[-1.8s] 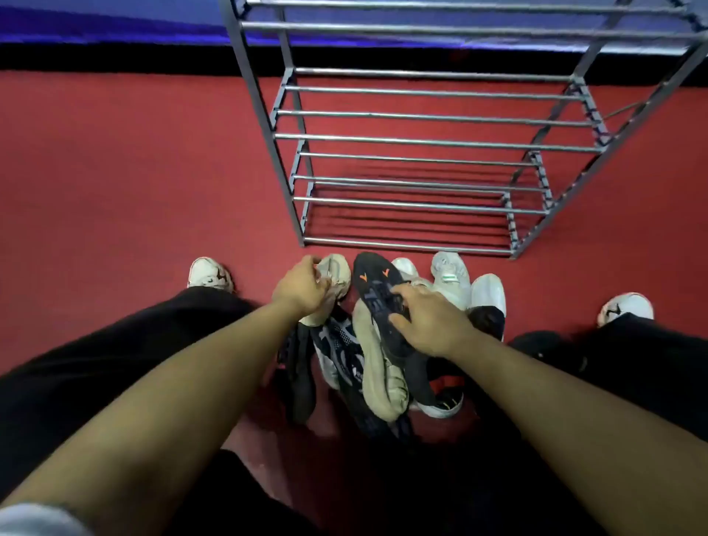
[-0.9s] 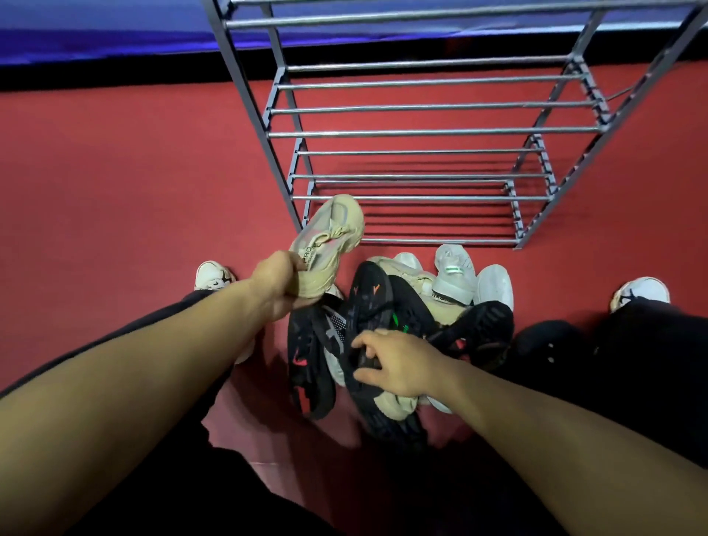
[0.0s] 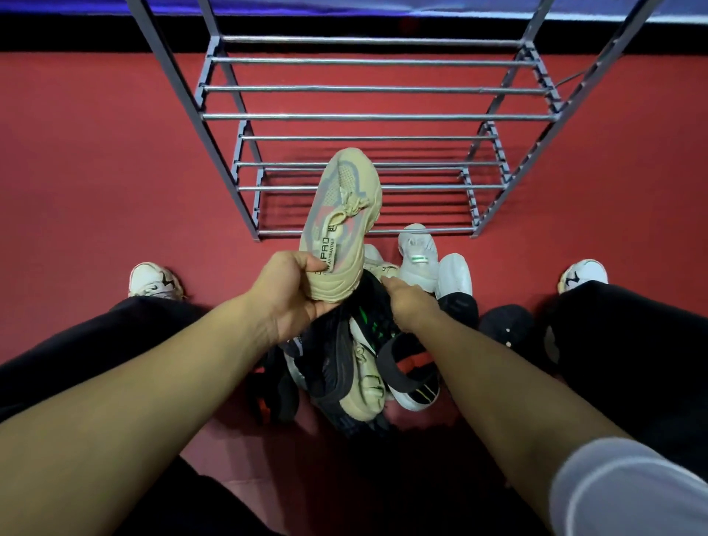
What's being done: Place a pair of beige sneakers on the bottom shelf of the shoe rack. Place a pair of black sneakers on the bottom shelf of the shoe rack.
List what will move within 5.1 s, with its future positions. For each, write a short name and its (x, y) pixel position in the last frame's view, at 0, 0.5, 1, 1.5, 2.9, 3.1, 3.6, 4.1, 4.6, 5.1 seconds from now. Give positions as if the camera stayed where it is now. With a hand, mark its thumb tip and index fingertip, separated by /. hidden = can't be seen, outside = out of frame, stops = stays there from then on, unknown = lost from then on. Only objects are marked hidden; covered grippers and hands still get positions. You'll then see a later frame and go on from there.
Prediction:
beige chunky sneaker: (341, 224) (314, 227) (294, 233) (336, 262) (347, 231) (343, 205) (325, 192) (326, 198) stops
beige chunky sneaker: (382, 272) (381, 272) (356, 303) (353, 357) (297, 239) (296, 211) (291, 198) stops
black sneaker with orange marks: (330, 356) (330, 356) (330, 356) (330, 356) (330, 356) (330, 356) (330, 356) (330, 356) (331, 321) (337, 295)
left hand: (325, 273)/(345, 261) (308, 268)/(325, 253) (295, 274)/(314, 261) (326, 295)/(348, 299) (292, 254)/(293, 255) (288, 232)/(287, 227) (280, 219)/(276, 216) (297, 240)/(289, 240) (318, 346)/(305, 345) (322, 340)/(332, 336)
right hand: (398, 305)/(382, 279) (412, 294)/(410, 291) (345, 347)/(350, 346) (336, 305)/(353, 292) (356, 243)/(359, 239) (355, 226)/(359, 216) (335, 224)/(337, 215) (334, 255)/(333, 250) (347, 322)/(335, 315) (348, 341)/(359, 329)

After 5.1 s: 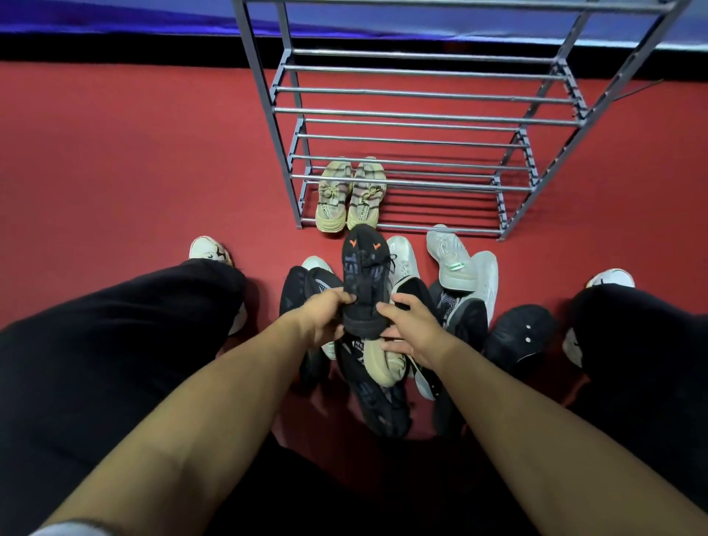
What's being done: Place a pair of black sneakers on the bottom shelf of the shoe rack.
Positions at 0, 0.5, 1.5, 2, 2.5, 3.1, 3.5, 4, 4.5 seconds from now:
black sneaker with orange marks: (366, 281) (379, 264) (374, 263) (398, 249) (384, 256) (382, 260) (390, 256) (382, 260) (416, 236)
black sneaker with orange marks: (378, 400) (378, 400) (378, 400) (378, 400) (373, 386) (369, 352) (336, 305) (342, 308) (355, 251)
black sneaker with white mesh pattern: (326, 285) (336, 301) (335, 293) (296, 300) (288, 299) stops
left hand: (354, 301)/(363, 298) (333, 295)/(339, 296) (325, 301)/(324, 290) (287, 299)/(281, 292) (348, 342)/(334, 330) (343, 310)/(342, 309) (317, 275)/(300, 265) (342, 334)/(325, 333) (334, 253)/(336, 268)
right hand: (376, 303)/(386, 297) (389, 300)/(396, 292) (391, 302)/(389, 294) (417, 285)/(410, 276) (409, 291)/(407, 280) (411, 285)/(407, 277) (413, 287)/(411, 280) (404, 290)/(405, 281) (425, 247)/(414, 253)

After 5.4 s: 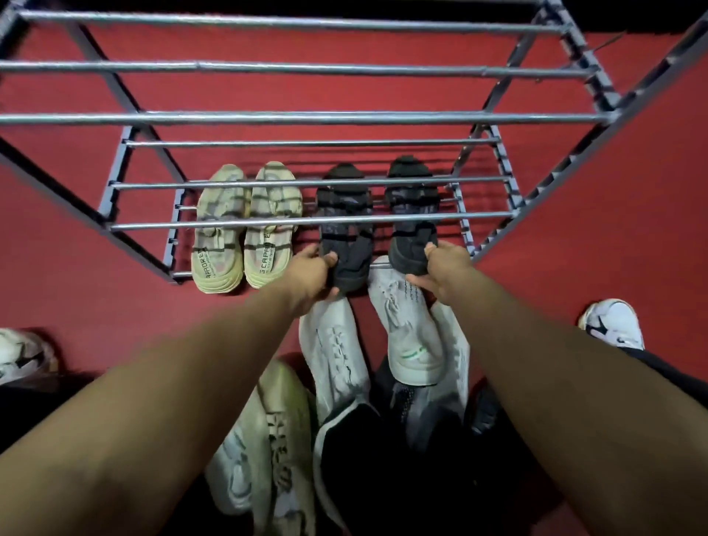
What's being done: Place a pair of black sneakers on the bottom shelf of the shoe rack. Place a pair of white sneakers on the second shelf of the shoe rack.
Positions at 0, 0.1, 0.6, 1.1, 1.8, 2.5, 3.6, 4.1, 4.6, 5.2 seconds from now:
black sneaker with orange marks: (412, 216) (409, 212) (399, 217) (401, 205) stops
black sneaker with orange marks: (345, 227) (350, 220) (353, 219) (336, 259) stops
white sneaker with green stripe: (406, 323) (406, 323) (406, 323) (394, 348) (306, 450) (275, 414) (389, 381) (347, 361) (332, 398) (337, 404)
white sneaker with green stripe: (229, 470) (229, 470) (229, 470) (229, 470) (229, 470) (229, 470) (229, 470) (229, 470) (212, 437) (219, 430)
black and green sneaker: (360, 464) (360, 464) (360, 464) (360, 464) (268, 506) outside outside hidden hidden hidden
left hand: (334, 255)/(338, 248) (340, 246)/(343, 243) (343, 250)/(328, 252) (316, 365)/(328, 365) (187, 460)/(216, 420) (271, 468)/(285, 449) outside (214, 520)/(221, 512) (246, 485)/(267, 509) (229, 454)/(258, 471)
right hand: (425, 247)/(422, 244) (423, 243)/(422, 241) (410, 253)/(417, 264) (423, 400)/(409, 376) (338, 504)/(344, 461) (310, 484)/(334, 435) (398, 433)/(418, 409) (366, 427)/(384, 394) (359, 442)/(368, 416) (362, 446)/(372, 423)

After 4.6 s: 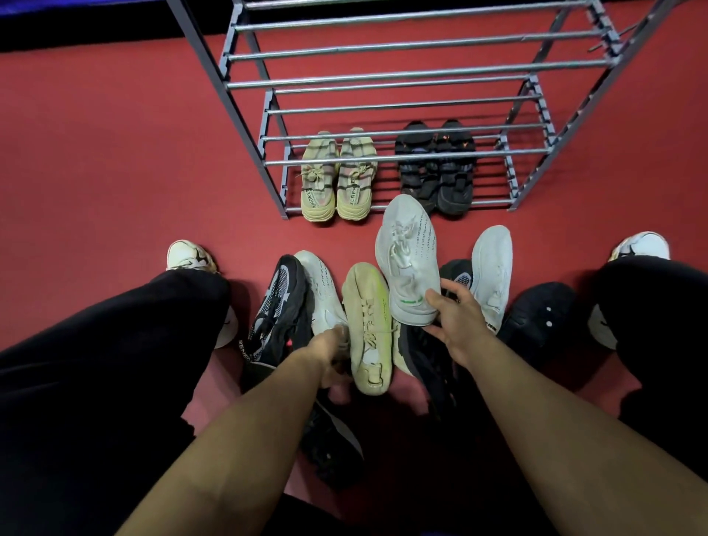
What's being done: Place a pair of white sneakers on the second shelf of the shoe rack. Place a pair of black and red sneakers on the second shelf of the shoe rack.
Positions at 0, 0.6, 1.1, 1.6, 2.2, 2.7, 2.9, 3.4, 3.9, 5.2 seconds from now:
white sneaker with green stripe: (410, 260) (414, 261) (403, 251) (418, 191) (369, 111) (353, 117) stops
white sneaker with green stripe: (324, 301) (327, 300) (337, 273) (332, 189) (311, 110) stops
black sneaker with red heel tab: (431, 370) (431, 370) (431, 370) (431, 370) (431, 370) (431, 370) (431, 370) (431, 370) (430, 356) (379, 294)
left hand: (348, 328)/(362, 344) (336, 309)/(352, 329) (342, 277)/(351, 287) (318, 213)/(326, 222) (297, 135)/(304, 144) (293, 128)/(299, 161) (294, 130)/(292, 139) (370, 209)/(375, 225) (422, 341)/(411, 348) (320, 280)/(324, 278)
right hand: (427, 291)/(432, 281) (429, 294)/(435, 284) (423, 280)/(424, 269) (432, 229)/(437, 223) (386, 129)/(390, 125) (363, 135)/(374, 134) (360, 148)/(367, 141) (421, 266)/(415, 254) (452, 336)/(442, 310) (409, 337)/(404, 319)

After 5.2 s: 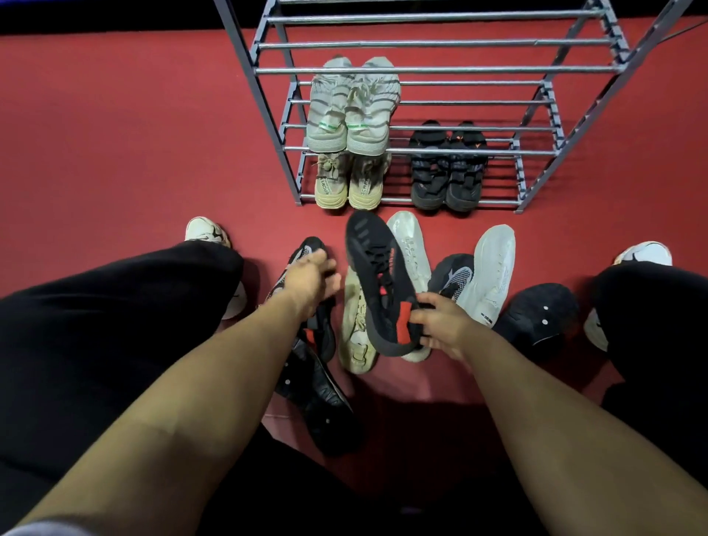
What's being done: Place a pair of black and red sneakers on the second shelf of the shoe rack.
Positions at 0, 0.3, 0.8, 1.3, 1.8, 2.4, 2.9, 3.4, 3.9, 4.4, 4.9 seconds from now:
black sneaker with red heel tab: (383, 284) (402, 287) (401, 281) (454, 249) (438, 288) (439, 265) (477, 186) (510, 111) (496, 110) stops
black sneaker with red heel tab: (317, 329) (314, 317) (315, 311) (370, 244) (392, 277) (388, 270) (417, 191) (447, 110) stops
black sneaker with white mesh pattern: (450, 281) (450, 281) (450, 281) (450, 281) (450, 281) (450, 281) (450, 281) (450, 281) (450, 281) (450, 281) (439, 301)
left hand: (326, 259)/(330, 257) (309, 337)/(310, 326) (322, 312)/(318, 311) (376, 249)/(383, 248) (368, 299)/(351, 279) (374, 285)/(371, 288) (399, 225)/(400, 231) (438, 131)/(440, 143) (439, 131)/(422, 149) (443, 216)/(443, 227) (428, 330)/(408, 316)
right hand: (406, 318)/(403, 302) (417, 317)/(417, 304) (417, 302)/(420, 291) (456, 284)/(456, 274) (439, 317)/(448, 305) (442, 294)/(440, 281) (486, 234)/(489, 203) (521, 147)/(511, 128) (514, 135)/(516, 130) (479, 247)/(491, 241) (458, 326)/(465, 331)

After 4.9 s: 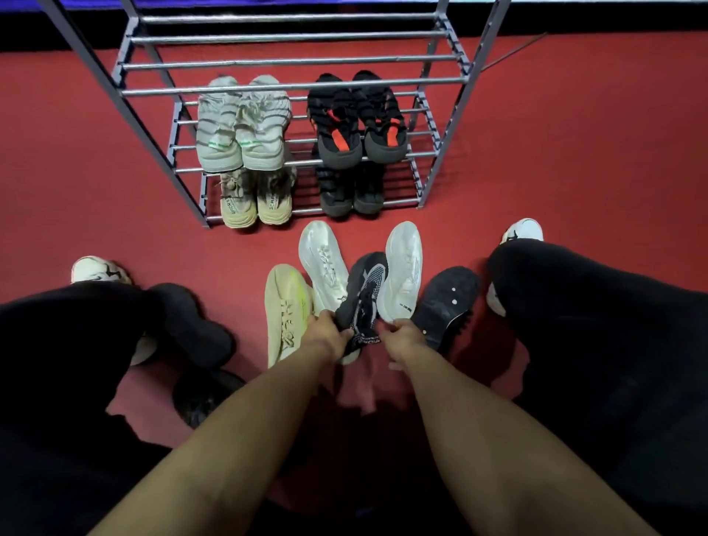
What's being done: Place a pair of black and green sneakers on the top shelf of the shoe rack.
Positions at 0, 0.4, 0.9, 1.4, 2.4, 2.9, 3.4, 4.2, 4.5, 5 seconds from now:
black sneaker with white mesh pattern: (362, 301) (361, 302) (322, 276) (307, 280) (271, 278) (312, 280) (317, 285) (359, 274) (359, 277) (358, 283)
black and green sneaker: (216, 400) (216, 400) (216, 400) (216, 400) (216, 400) (225, 431) (216, 400) (282, 319) (284, 318) (292, 317)
black and green sneaker: (446, 306) (443, 305) (431, 298) (389, 290) (399, 292) stops
left hand: (351, 331)/(332, 320) (349, 323)/(333, 328) (312, 296)/(318, 303) (299, 304)/(303, 311) (263, 301)/(266, 309) (211, 365)/(193, 377) (242, 375)/(231, 391) (290, 347)/(282, 357) (303, 349)/(297, 367) (323, 354)/(307, 355)
right hand: (378, 321)/(386, 324) (404, 334)/(428, 335) (405, 309)/(408, 317) (362, 331)/(360, 326) (324, 313)/(322, 322) (321, 328)/(320, 310) (324, 324)/(326, 312) (354, 319)/(361, 306) (351, 321)/(358, 310) (351, 317)/(350, 311)

